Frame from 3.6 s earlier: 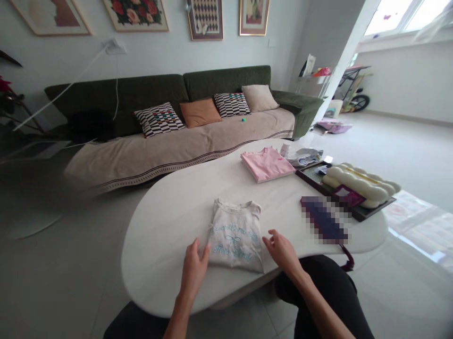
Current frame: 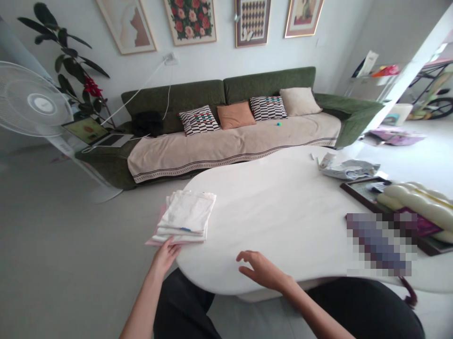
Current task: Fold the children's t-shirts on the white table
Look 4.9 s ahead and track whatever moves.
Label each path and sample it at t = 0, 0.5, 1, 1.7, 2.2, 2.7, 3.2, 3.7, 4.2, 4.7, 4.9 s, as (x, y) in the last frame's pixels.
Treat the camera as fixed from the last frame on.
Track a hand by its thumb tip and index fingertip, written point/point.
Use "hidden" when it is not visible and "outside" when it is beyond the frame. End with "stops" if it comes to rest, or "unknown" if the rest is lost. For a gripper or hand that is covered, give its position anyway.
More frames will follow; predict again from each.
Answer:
stack of folded pink and white t-shirts: (183, 226) (200, 222) stops
white t-shirt with blue and orange print: (188, 211) (204, 208) (209, 209) (261, 286) (282, 161) (289, 198) (284, 221) (290, 231) stops
left hand: (173, 240)/(173, 238) (208, 247)/(208, 248) (210, 191)/(208, 186) outside (225, 130)/(222, 132) (249, 222)/(254, 218) (261, 240)/(262, 234) (272, 254)/(266, 237) (253, 203)/(254, 197) (251, 199)/(244, 191) (248, 198)/(242, 190)
right hand: (243, 268)/(238, 263) (271, 275)/(265, 270) (310, 286)/(300, 280) (356, 318)/(339, 320) (359, 119)/(347, 124) (365, 219)/(348, 211) (320, 243)/(313, 231) (320, 258)/(314, 240) (302, 196)/(297, 191) (305, 194)/(309, 188) (301, 195)/(308, 188)

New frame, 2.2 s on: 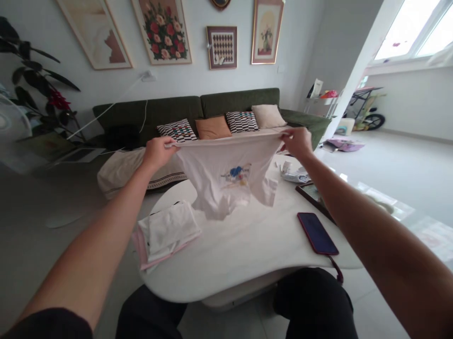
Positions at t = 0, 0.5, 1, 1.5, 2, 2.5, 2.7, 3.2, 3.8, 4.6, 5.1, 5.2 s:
white t-shirt with blue and orange print: (230, 172) (244, 203) (245, 224) (251, 232) (251, 232) (251, 232) (251, 232) (251, 230) (256, 225) (266, 222) (264, 217) (263, 220)
left hand: (181, 149)/(179, 150) (208, 228)/(211, 224) (224, 244)/(226, 238) (233, 256)/(230, 241) (222, 211)/(224, 204) (221, 207)/(215, 200) (218, 206)/(214, 199) (204, 212)/(202, 211) (194, 207)/(195, 205) (240, 190)/(239, 189) (221, 196)/(224, 194) (222, 196)/(224, 196)
right hand: (281, 139)/(277, 142) (301, 216)/(291, 210) (274, 240)/(270, 231) (275, 254)/(271, 239) (264, 200)/(261, 196) (267, 199)/(271, 192) (262, 199)/(269, 193) (223, 292)/(218, 274) (237, 271)/(234, 270) (256, 265)/(253, 268) (245, 258)/(238, 246) (239, 260)/(235, 243)

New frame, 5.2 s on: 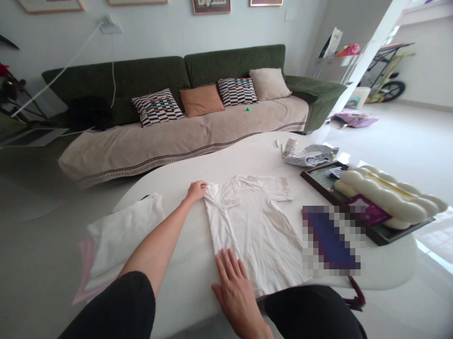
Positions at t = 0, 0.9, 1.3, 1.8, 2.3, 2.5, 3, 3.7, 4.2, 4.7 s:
white t-shirt with blue and orange print: (253, 231) (242, 239) (242, 239) (247, 240) (246, 243) (236, 242) (233, 247) stops
left hand: (204, 188)/(207, 186) (218, 209)/(214, 196) (220, 210)/(218, 197) (220, 210)/(217, 196) (216, 207)/(218, 197) (212, 206)/(216, 197) (204, 204)/(209, 194) (214, 196)/(211, 201) (206, 201)/(203, 204) (201, 203)/(199, 199)
right hand: (218, 283)/(214, 259) (205, 285)/(211, 253) (256, 236)/(254, 226) (270, 194)/(274, 194) (269, 182)/(268, 179) (245, 190)/(236, 179) (278, 269)/(277, 255) (286, 269)/(284, 271) (265, 287)/(261, 281) (274, 285)/(256, 269)

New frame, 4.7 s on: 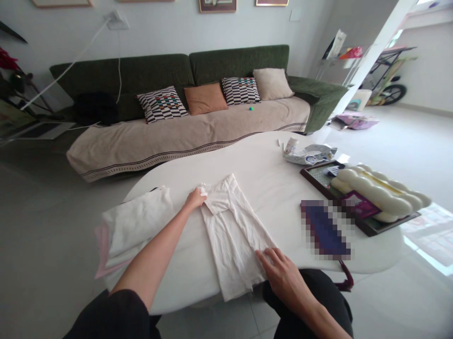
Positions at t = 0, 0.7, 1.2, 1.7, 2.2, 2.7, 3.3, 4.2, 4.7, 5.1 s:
white t-shirt with blue and orange print: (235, 235) (229, 231) (226, 229) (226, 229) (225, 230) (228, 227) (229, 242) (228, 227) (226, 257) (228, 256)
left hand: (206, 196)/(205, 192) (244, 197)/(240, 184) (204, 201)/(202, 199) (213, 200)/(206, 194) (227, 206)/(226, 194) (209, 298)/(229, 273) (198, 256)/(209, 250) (227, 221)/(227, 206) (224, 254)/(224, 233) (191, 261)/(196, 245)
right hand: (273, 267)/(257, 253) (245, 238)/(241, 222) (243, 237)/(241, 221) (243, 237)/(241, 221) (245, 238)/(242, 221) (275, 275)/(252, 260) (265, 246)/(253, 240) (229, 219)/(229, 206) (226, 254)/(225, 233) (229, 293)/(217, 271)

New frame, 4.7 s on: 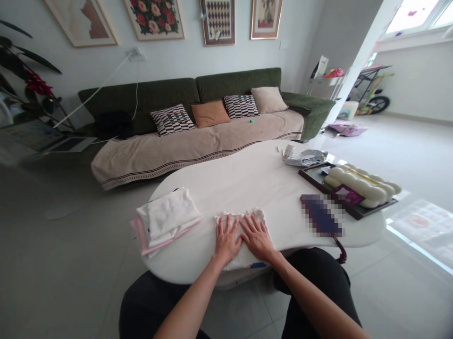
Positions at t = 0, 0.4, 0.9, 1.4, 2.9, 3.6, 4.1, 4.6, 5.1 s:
white t-shirt with blue and orange print: (242, 240) (244, 240) (241, 227) (254, 215) (281, 171) (275, 174) stops
white number 7 jersey t-shirt: (168, 214) (168, 214) (168, 214) (168, 214) (168, 214) (171, 212) (178, 216) (226, 220) (211, 143)
left hand: (241, 236)/(239, 220) (215, 241)/(218, 230) (209, 239)/(211, 228) (212, 239)/(214, 229) (284, 190)/(277, 181) (160, 213)/(161, 209) (204, 248)/(207, 254) (159, 179)/(154, 181) (139, 139)/(135, 131)
right hand: (243, 236)/(241, 221) (248, 266)/(237, 249) (242, 225)/(239, 224) (268, 234)/(267, 236) (282, 182)/(282, 177) (237, 239)/(233, 226) (224, 243)/(211, 226) (267, 195)/(273, 194) (280, 131)/(279, 134)

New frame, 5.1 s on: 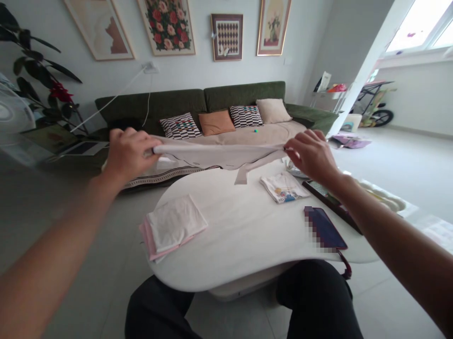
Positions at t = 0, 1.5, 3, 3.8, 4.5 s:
white number 7 jersey t-shirt: (223, 156) (240, 239) (234, 218) stops
left hand: (161, 152)/(156, 144) (204, 197)/(203, 195) (216, 257)/(219, 255) (219, 257)/(219, 258) (223, 242)/(225, 229)
right hand: (287, 149)/(286, 151) (262, 191)/(259, 191) (278, 245)/(275, 248) (280, 235)/(277, 237) (261, 234)/(257, 228)

